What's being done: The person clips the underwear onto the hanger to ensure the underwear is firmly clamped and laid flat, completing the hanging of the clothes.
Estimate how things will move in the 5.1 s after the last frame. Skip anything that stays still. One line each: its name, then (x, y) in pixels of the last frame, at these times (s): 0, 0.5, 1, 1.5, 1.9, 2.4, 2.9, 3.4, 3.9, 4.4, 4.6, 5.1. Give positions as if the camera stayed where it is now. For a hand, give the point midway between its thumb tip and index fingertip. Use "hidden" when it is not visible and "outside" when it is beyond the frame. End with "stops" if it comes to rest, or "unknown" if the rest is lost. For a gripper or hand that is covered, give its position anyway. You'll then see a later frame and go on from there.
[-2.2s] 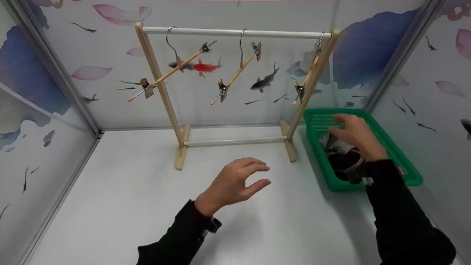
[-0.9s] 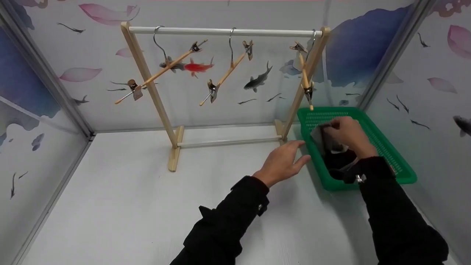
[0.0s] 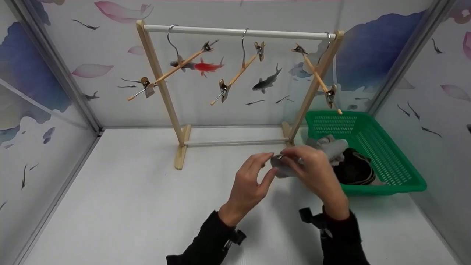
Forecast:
gray boxer briefs: (309, 156) (305, 164) (302, 165) (256, 184) (247, 182) (240, 185) (240, 186) (248, 175) (248, 187) (244, 194) (243, 195) (239, 201)
left hand: (278, 162) (261, 173) (257, 173) (243, 164) (230, 159) (213, 154) (197, 149) (197, 153) (188, 158) (200, 164) (200, 166) (199, 174)
right hand: (285, 156) (266, 170) (265, 173) (265, 177) (267, 194) (274, 190) (278, 176) (303, 153) (314, 162) (300, 168) (293, 171) (286, 179)

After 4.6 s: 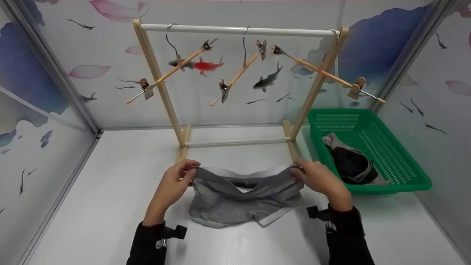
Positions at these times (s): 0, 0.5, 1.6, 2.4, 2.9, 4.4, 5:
left hand: (202, 168) (201, 176) (220, 188) (218, 200) (219, 200) (220, 200) (223, 200)
right hand: (296, 171) (289, 179) (274, 186) (275, 192) (272, 191) unknown

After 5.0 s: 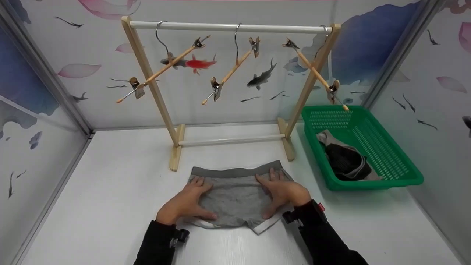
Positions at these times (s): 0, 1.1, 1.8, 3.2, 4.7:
gray boxer briefs: (234, 199) (222, 198) stops
wooden clip hanger: (169, 66) (169, 66) (169, 65) (169, 65) (241, 152)
left hand: (218, 199) (185, 159) (127, 104) (149, 110) (218, 166)
right hand: (264, 195) (225, 140) (186, 90) (165, 75) (243, 157)

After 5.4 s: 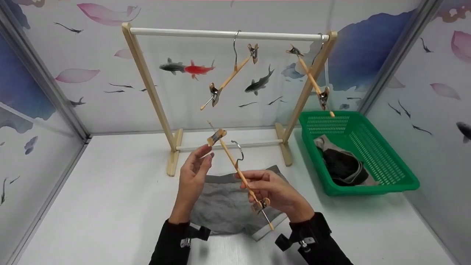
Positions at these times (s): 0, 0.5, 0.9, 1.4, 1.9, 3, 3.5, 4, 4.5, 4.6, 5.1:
wooden clip hanger: (237, 169) (228, 182) (225, 181) (225, 162) (230, 154) (238, 157) (237, 164) (237, 166) stops
left hand: (214, 151) (207, 151) (203, 151) (194, 149) (197, 152) (203, 160) (209, 170) (215, 174) (215, 174) (215, 174) (221, 181)
right hand: (245, 179) (238, 192) (238, 187) (263, 156) (276, 147) (276, 154) (273, 159) (272, 163) (274, 163) (276, 162) (266, 172)

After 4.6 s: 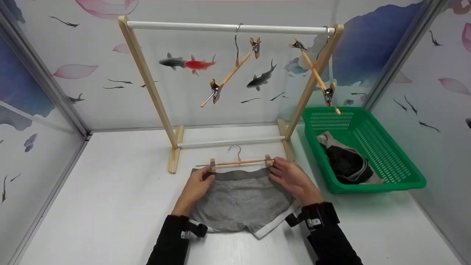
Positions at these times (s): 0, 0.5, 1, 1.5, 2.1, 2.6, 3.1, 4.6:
gray boxer briefs: (240, 201) (240, 201) (240, 201) (240, 201) (237, 203) (230, 202) stops
left hand: (217, 171) (222, 179) (223, 181) (218, 182) (214, 177) (208, 177) (203, 180) (209, 168)
right hand: (278, 160) (269, 169) (267, 176) (264, 173) (228, 163) (218, 168) (217, 173) (215, 154)

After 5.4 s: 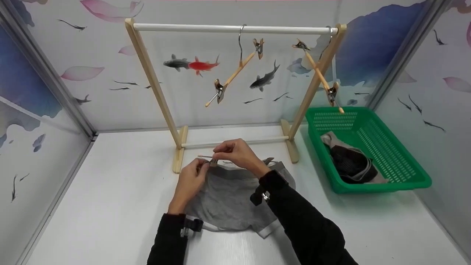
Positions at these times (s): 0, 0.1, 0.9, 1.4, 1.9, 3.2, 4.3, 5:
gray boxer briefs: (233, 198) (233, 198) (233, 198) (233, 199) (233, 200) (234, 204) (253, 201) (254, 204)
wooden clip hanger: (240, 160) (240, 161) (237, 162) (238, 165) (237, 167) (232, 169) stops
left hand: (213, 164) (213, 164) (212, 164) (210, 164) (208, 169) (208, 168) (269, 157) (266, 166)
right hand: (218, 156) (217, 156) (214, 158) (216, 159) (217, 164) (222, 163) (284, 164) (282, 175)

